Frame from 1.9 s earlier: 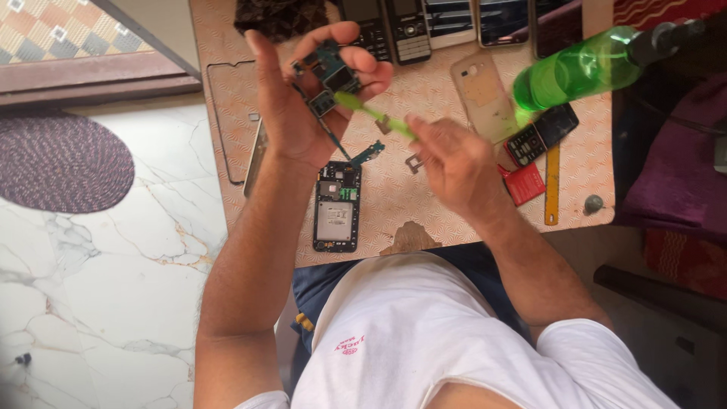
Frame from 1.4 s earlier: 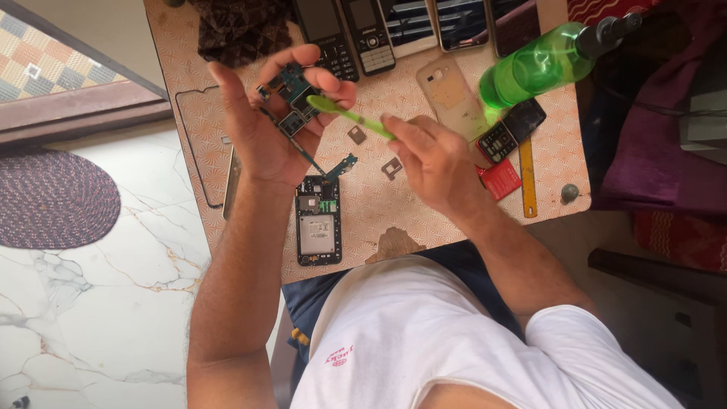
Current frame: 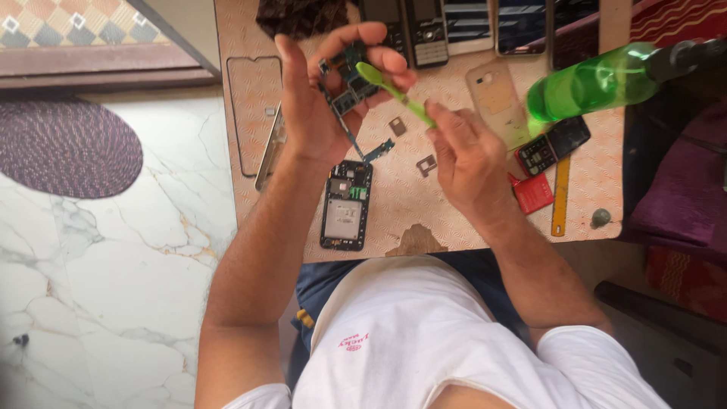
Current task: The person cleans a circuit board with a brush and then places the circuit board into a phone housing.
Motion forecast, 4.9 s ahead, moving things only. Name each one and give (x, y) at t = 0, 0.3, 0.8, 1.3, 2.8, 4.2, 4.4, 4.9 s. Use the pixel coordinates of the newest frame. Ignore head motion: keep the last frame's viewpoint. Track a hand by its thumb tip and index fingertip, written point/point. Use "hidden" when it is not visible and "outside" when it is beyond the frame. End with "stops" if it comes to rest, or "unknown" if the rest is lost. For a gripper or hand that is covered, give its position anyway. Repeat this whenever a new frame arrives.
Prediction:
green toothbrush: (402, 98) (376, 131) (373, 122) (388, 111) (408, 90) (390, 101) (396, 96) (375, 107)
phone circuit board: (346, 87) (348, 85) (348, 82) (347, 84) (350, 83) (335, 78) (336, 80) (342, 81)
left hand: (272, 42)/(375, 38) (268, 41)/(373, 37) (270, 43)/(373, 36) (264, 38)/(378, 30) (264, 34)/(378, 20) (242, 37)/(356, 10) (246, 37)/(360, 14) (257, 37)/(368, 17)
right hand: (431, 131)/(429, 104) (411, 156)/(407, 125) (405, 151)/(401, 119) (423, 145)/(419, 121) (438, 132)/(440, 105) (428, 139)/(422, 114) (435, 132)/(428, 117) (415, 144)/(410, 117)

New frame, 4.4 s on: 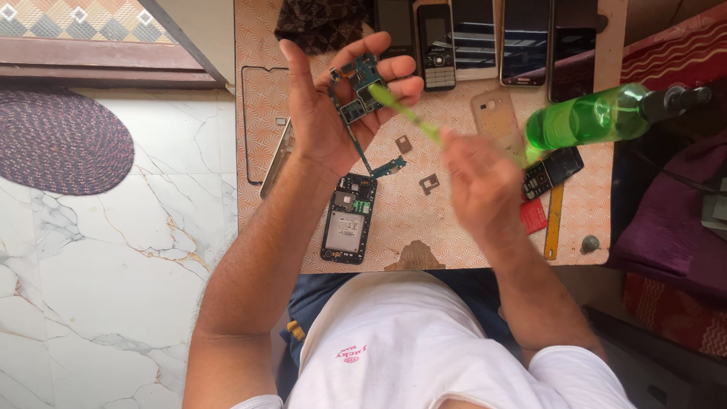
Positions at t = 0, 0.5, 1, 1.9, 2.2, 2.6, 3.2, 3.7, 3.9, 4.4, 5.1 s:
green toothbrush: (410, 115) (391, 124) (400, 113) (429, 133) (445, 139) (440, 133) (405, 135) (411, 134) (396, 126) (405, 120) (401, 125)
left hand: (275, 50)/(382, 38) (286, 52)/(389, 41) (289, 51)/(383, 41) (299, 61)/(373, 68) (306, 65)/(384, 71) (315, 61)/(379, 64) (316, 54)/(397, 64) (293, 60)/(387, 62) (285, 53)/(389, 45) (284, 57)/(388, 43) (285, 57)/(394, 47)
right hand: (446, 151)/(440, 137) (426, 161)/(425, 135) (426, 142)/(426, 116) (442, 157)/(457, 137) (448, 157)/(460, 142) (442, 150)/(451, 133) (414, 164)/(427, 142) (418, 165)/(432, 143) (411, 162)/(422, 130) (426, 147)/(428, 125) (424, 144)/(423, 124)

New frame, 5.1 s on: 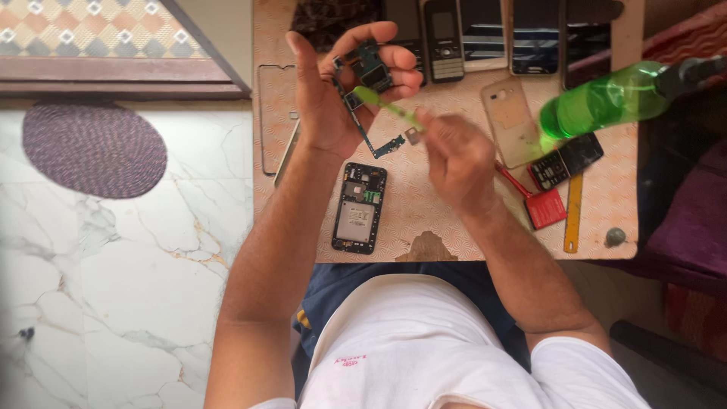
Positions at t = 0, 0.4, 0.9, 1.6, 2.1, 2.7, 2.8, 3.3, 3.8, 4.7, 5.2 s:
green toothbrush: (395, 109) (386, 111) (374, 120) (380, 120) (397, 106) (402, 95) (403, 89) (413, 84) (416, 87) (393, 108) (394, 90)
phone circuit board: (361, 82) (360, 79) (358, 81) (364, 80) (376, 90) (373, 89) (374, 87) (371, 88) (371, 90) (364, 84) (358, 82)
left hand: (283, 43)/(385, 33) (278, 43)/(385, 30) (284, 53)/(386, 30) (288, 54)/(389, 25) (309, 50)/(407, 41) (311, 46)/(405, 41) (313, 46)/(406, 41) (311, 49)/(404, 41) (310, 51)/(404, 44) (300, 43)/(393, 36) (292, 45)/(382, 46)
right hand: (420, 128)/(415, 105) (416, 133)/(411, 109) (401, 146)/(396, 120) (406, 146)/(402, 120) (416, 133)/(423, 110) (422, 127)/(426, 97) (422, 123)/(429, 97) (430, 120)/(438, 95) (432, 123)/(439, 101) (414, 137)/(419, 112) (426, 128)/(428, 102)

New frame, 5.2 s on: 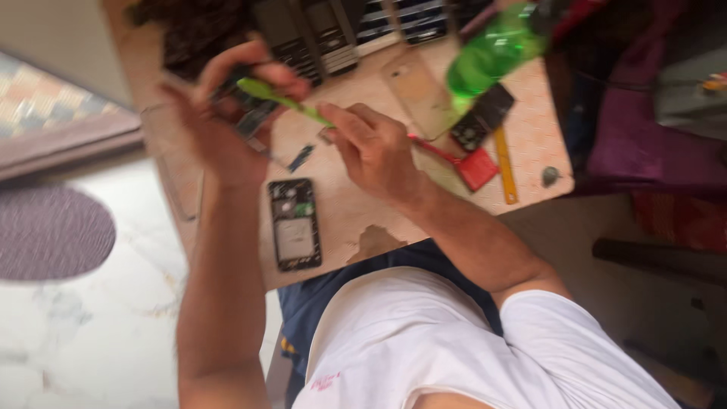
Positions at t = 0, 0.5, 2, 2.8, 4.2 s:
green toothbrush: (289, 102) (292, 111) (292, 109) (296, 114) (287, 121)
phone circuit board: (245, 107) (237, 108) (219, 103) (219, 105) (238, 107)
left hand: (158, 93)/(258, 63) (148, 92)/(247, 53) (120, 94)/(217, 45) (121, 93)/(220, 47) (144, 90)/(249, 50)
right hand: (337, 128)/(325, 104) (332, 133)/(316, 113) (329, 132)/(319, 109) (331, 130)/(321, 107) (321, 138)/(309, 117)

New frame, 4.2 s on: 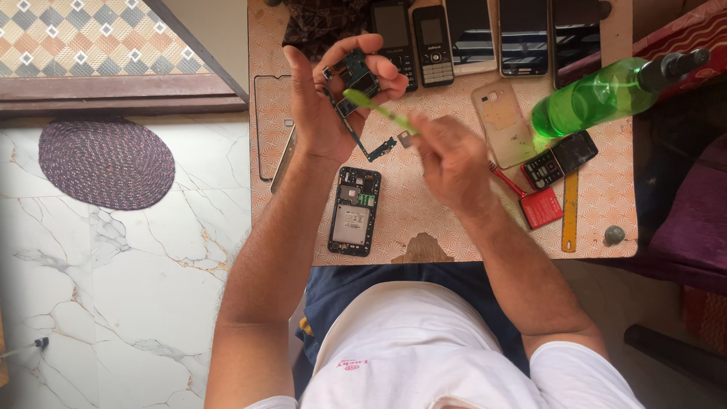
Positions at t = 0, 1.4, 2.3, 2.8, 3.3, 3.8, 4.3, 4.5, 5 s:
green toothbrush: (385, 111) (373, 133) (380, 110) (396, 90) (392, 100) (374, 113) (375, 121) (393, 100) (384, 104)
phone circuit board: (349, 89) (338, 83) (348, 86) (356, 90) (358, 94) (364, 95) (351, 89) (351, 90) (344, 86)
left hand: (280, 53)/(374, 41) (261, 52)/(353, 29) (273, 53)/(373, 40) (286, 56)/(381, 45) (296, 59)/(386, 51) (305, 64)/(394, 54) (283, 56)/(377, 46) (284, 55)/(376, 44) (274, 53)/(369, 38)
right hand: (409, 135)/(408, 112) (401, 157)/(398, 136) (408, 137)/(409, 110) (421, 130)/(425, 102) (419, 133)/(421, 106) (407, 138)/(405, 113) (409, 143)/(406, 120) (418, 129)/(419, 106) (411, 135)/(412, 109)

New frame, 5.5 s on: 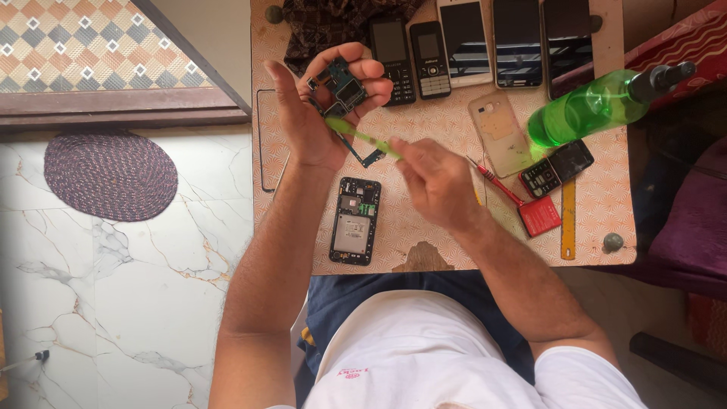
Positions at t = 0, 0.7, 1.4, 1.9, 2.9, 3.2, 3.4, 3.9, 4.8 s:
green toothbrush: (367, 137) (369, 131) (381, 114) (390, 107) (382, 115) (374, 120) (380, 113) (379, 122) (382, 127)
phone circuit board: (337, 93) (333, 95) (341, 101) (359, 109) (340, 98) (341, 98) (339, 98) (328, 92) (332, 93)
left hand: (265, 67)/(353, 50) (259, 69)/(346, 49) (274, 70)/(363, 55) (300, 73)/(383, 66) (277, 64)/(360, 53) (274, 65)/(360, 52) (272, 66)/(359, 52) (258, 64)/(342, 44) (262, 66)/(345, 47)
right hand: (401, 156)/(398, 130) (402, 154)/(398, 132) (404, 146)/(405, 121) (412, 138)/(415, 113) (412, 142)/(414, 116) (406, 143)/(402, 117) (406, 141)/(404, 113) (407, 147)/(406, 120) (417, 140)/(411, 119)

